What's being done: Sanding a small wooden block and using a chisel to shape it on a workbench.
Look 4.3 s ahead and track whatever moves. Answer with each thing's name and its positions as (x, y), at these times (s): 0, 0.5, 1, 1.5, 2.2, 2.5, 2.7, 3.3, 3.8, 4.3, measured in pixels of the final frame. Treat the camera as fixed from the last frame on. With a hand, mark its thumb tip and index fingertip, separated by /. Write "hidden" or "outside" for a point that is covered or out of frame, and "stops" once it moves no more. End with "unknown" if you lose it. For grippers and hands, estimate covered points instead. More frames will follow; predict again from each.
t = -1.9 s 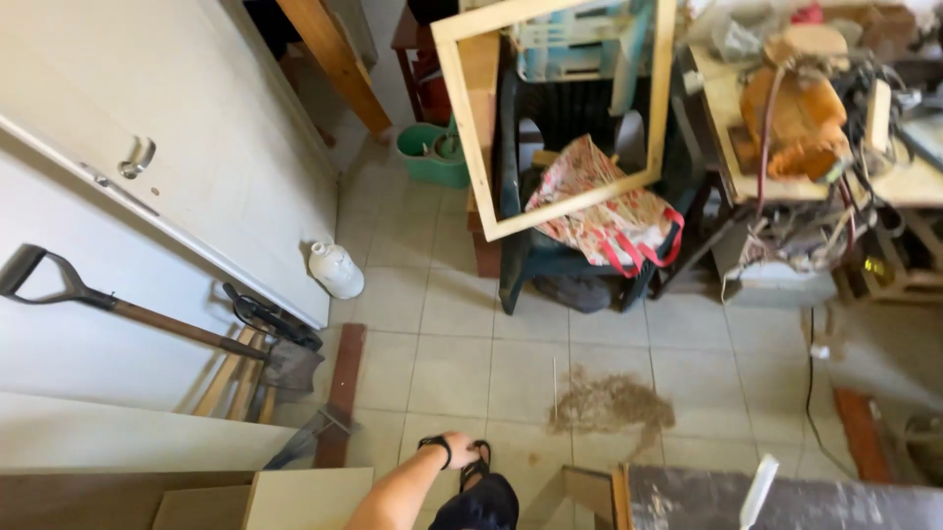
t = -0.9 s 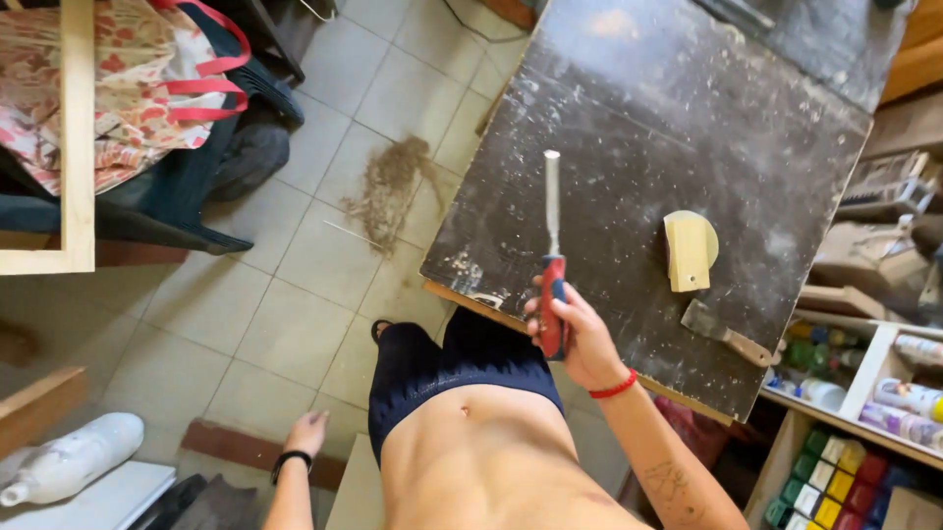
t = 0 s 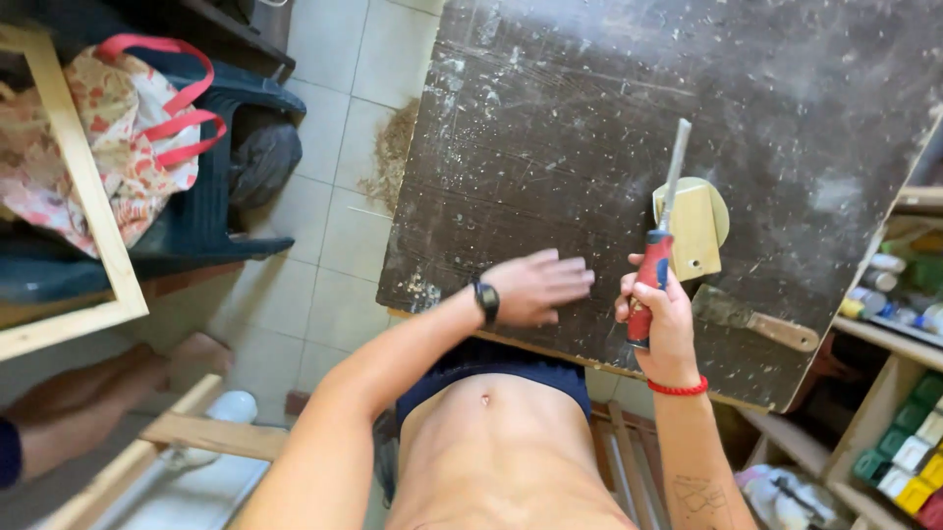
chisel with red and blue handle: (662, 231) (593, 295) (546, 270) (542, 262) (642, 251) (589, 260) (562, 250) (483, 193) (475, 171) (473, 164)
left hand: (553, 308)/(589, 280) (362, 173)/(347, 159) (351, 281)/(351, 277) (358, 272)/(358, 268) (362, 278)/(361, 273) (367, 281)/(366, 275) (368, 284)/(366, 278) (358, 298)/(357, 293) (360, 310)/(359, 306) (360, 306)/(360, 302)
right hand: (634, 287)/(632, 259) (565, 336)/(580, 308) (527, 314)/(555, 279) (528, 303)/(553, 267) (606, 300)/(624, 279) (571, 304)/(580, 284) (543, 302)/(568, 266) (482, 248)/(498, 199) (482, 225)/(484, 182) (483, 217)/(487, 179)

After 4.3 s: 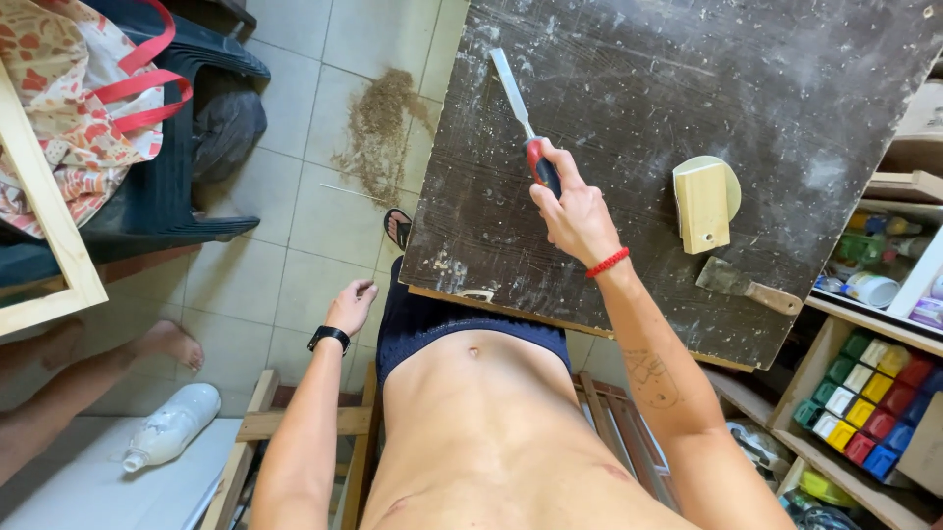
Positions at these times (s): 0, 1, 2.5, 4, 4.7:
chisel with red and blue handle: (532, 138) (528, 144) (516, 128) (505, 118) (515, 129)
left hand: (376, 286)/(371, 283) (369, 279)/(365, 275) (357, 264)/(355, 261) (343, 264)/(343, 261) (337, 269)/(336, 266)
right hand: (543, 192)/(543, 154) (536, 188)/(538, 156) (527, 174)/(532, 150) (515, 161)/(525, 143) (524, 165)/(534, 148)

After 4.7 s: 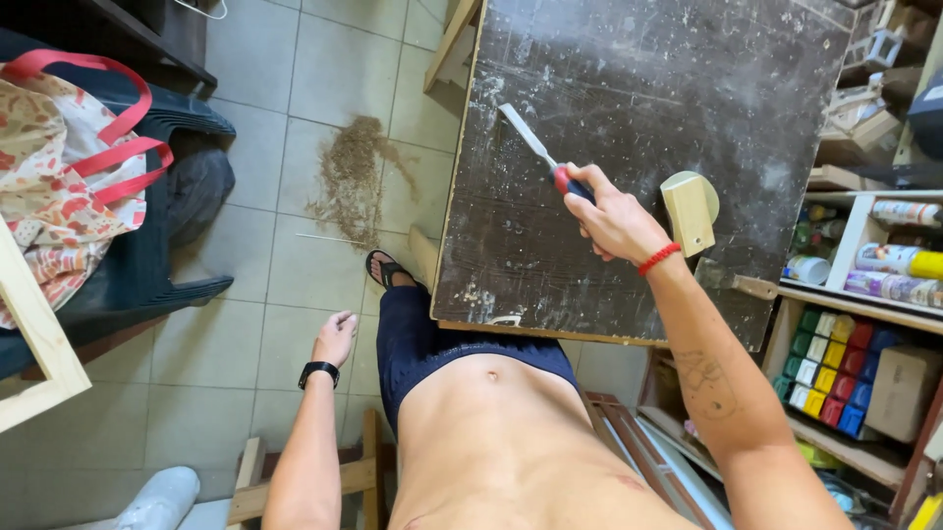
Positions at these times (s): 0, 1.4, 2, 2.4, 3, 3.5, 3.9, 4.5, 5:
chisel with red and blue handle: (554, 166) (560, 167) (558, 163) (558, 169) (555, 172) (558, 160) (552, 155) (554, 161) (548, 145)
left hand: (356, 317)/(350, 314) (460, 262)/(438, 253) (461, 266)/(443, 257) stops

